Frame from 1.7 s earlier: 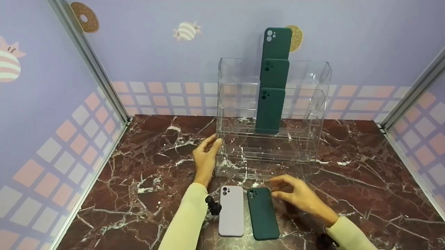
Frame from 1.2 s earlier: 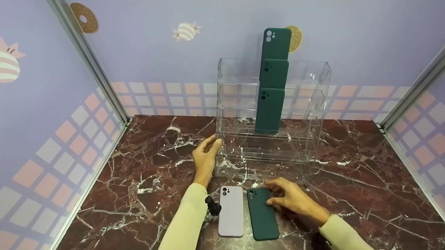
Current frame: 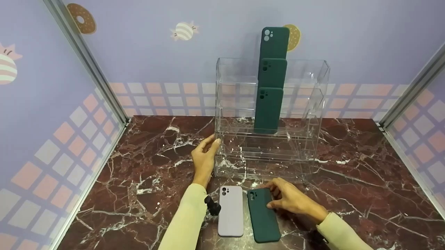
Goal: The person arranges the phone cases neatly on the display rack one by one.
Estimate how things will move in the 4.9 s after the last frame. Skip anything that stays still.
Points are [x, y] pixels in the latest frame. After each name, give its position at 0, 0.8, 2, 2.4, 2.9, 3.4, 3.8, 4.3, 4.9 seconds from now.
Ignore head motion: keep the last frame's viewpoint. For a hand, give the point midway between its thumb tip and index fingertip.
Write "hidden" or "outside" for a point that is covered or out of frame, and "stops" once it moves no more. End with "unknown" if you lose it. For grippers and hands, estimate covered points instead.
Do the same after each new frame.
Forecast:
dark green phone case: [264, 215] [267, 206] [270, 156] [272, 139] [271, 129] [269, 130] [268, 133] stops
right hand: [263, 193] [268, 182] [279, 139] [283, 123] [282, 114] [279, 115] [277, 118] stops

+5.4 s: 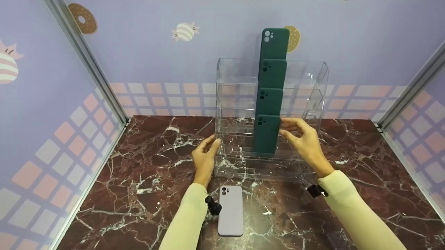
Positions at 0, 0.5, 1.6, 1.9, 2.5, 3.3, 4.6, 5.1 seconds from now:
light purple phone case: [231, 210] [231, 210] [231, 210] [231, 210] [231, 211] [233, 213] [256, 184] [264, 161]
right hand: [278, 123] [271, 141] [242, 185] [238, 187] [233, 190] [237, 194] [262, 167] [272, 145]

